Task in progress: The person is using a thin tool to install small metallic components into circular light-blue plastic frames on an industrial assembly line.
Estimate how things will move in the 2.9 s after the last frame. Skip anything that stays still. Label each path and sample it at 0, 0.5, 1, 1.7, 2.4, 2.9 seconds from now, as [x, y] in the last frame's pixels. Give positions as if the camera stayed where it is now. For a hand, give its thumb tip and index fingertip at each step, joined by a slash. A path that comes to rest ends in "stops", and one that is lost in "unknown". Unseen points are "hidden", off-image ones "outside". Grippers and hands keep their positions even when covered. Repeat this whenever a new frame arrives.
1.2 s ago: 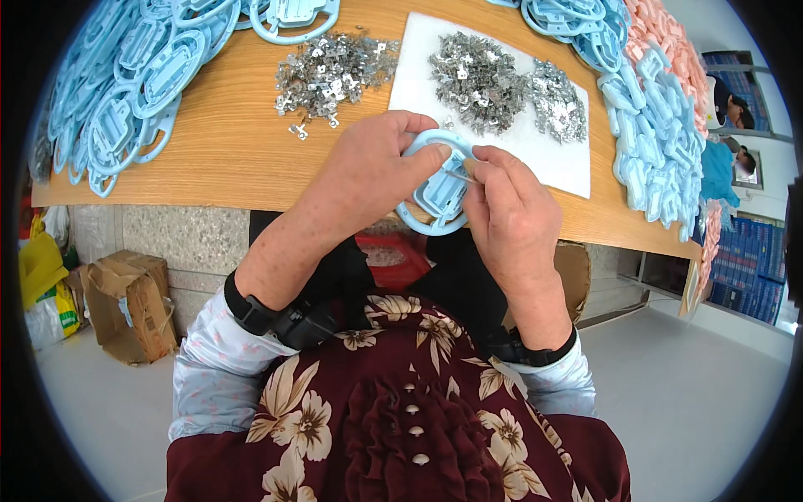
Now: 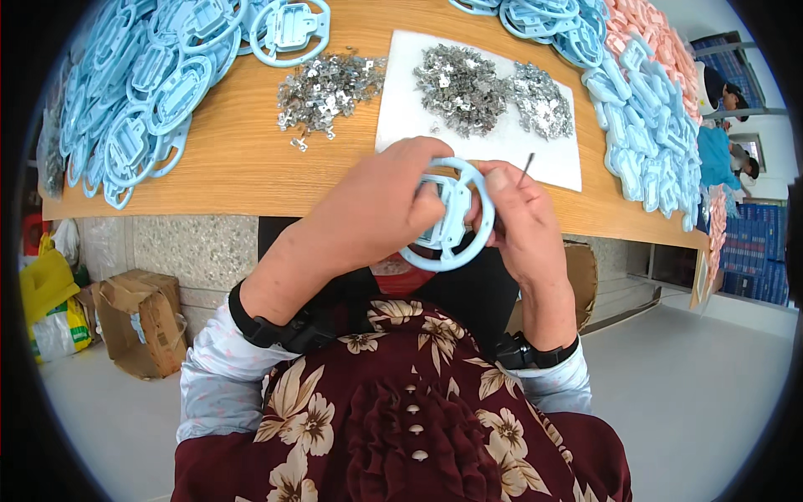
light-blue circular plastic frame: [444, 213] [403, 206] [397, 217] [394, 201] [390, 194] [390, 195]
thin metal tool: [526, 168] [477, 175] [494, 160] [474, 163] [458, 174] [475, 166]
small metal clip: hidden hidden hidden [415, 144] [411, 164] [431, 159]
left hand: [433, 188]/[445, 155] [414, 172]/[448, 194] [391, 190]/[401, 166] [402, 142]/[402, 152] [388, 133]/[394, 134] [385, 133]/[392, 133]
right hand: [485, 177]/[463, 173] [429, 191]/[430, 178] [464, 151]/[468, 137] [429, 155]/[436, 140] [419, 171]/[425, 160] [438, 159]/[442, 151]

